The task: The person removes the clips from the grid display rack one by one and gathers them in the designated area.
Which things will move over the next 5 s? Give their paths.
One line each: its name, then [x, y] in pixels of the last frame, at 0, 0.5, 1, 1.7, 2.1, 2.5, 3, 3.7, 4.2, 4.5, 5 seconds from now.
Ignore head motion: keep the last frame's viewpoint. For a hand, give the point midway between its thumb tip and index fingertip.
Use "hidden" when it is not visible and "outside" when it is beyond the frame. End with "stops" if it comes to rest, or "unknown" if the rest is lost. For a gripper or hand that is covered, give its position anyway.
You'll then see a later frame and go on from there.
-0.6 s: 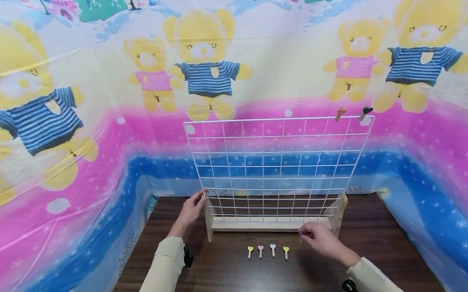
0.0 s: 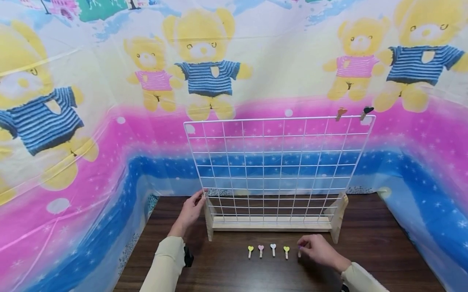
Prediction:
right hand: [290, 242] [287, 245] [288, 244] [287, 243] [290, 238] [294, 228] [293, 219] [307, 177] [323, 131] [327, 114] [326, 111]

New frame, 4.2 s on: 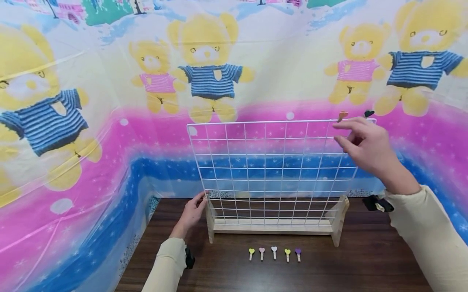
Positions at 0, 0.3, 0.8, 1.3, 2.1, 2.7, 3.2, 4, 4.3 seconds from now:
orange heart clip: [342, 117] [342, 117] [342, 116] [341, 120] [336, 153] [331, 185] [325, 210] [321, 222] [318, 227]
right hand: [325, 134] [328, 117] [327, 114] [327, 119] [326, 151] [319, 182] [313, 205] [310, 217] [307, 221]

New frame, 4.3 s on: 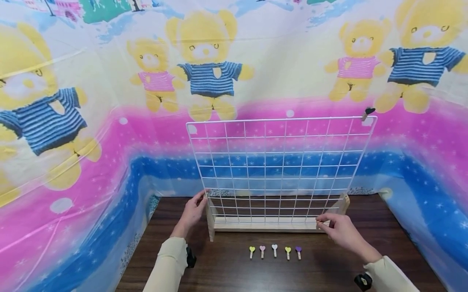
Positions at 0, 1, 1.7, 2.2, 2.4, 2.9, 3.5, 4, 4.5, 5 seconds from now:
orange heart clip: [318, 225] [315, 229] [317, 232] [316, 229] [315, 228] [314, 228] [309, 243] [307, 251] stops
right hand: [308, 219] [305, 223] [307, 226] [306, 223] [306, 222] [305, 221] [299, 235] [297, 244] [300, 237] [324, 185]

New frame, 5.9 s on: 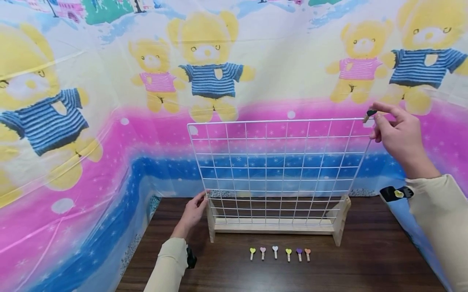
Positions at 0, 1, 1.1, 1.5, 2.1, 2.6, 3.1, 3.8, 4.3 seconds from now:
dark green heart clip: [370, 115] [368, 115] [367, 115] [367, 114] [371, 109] [353, 153] [340, 183] [328, 224] [325, 245]
right hand: [362, 110] [355, 113] [354, 113] [354, 111] [358, 106] [343, 150] [330, 178] [319, 216] [314, 236]

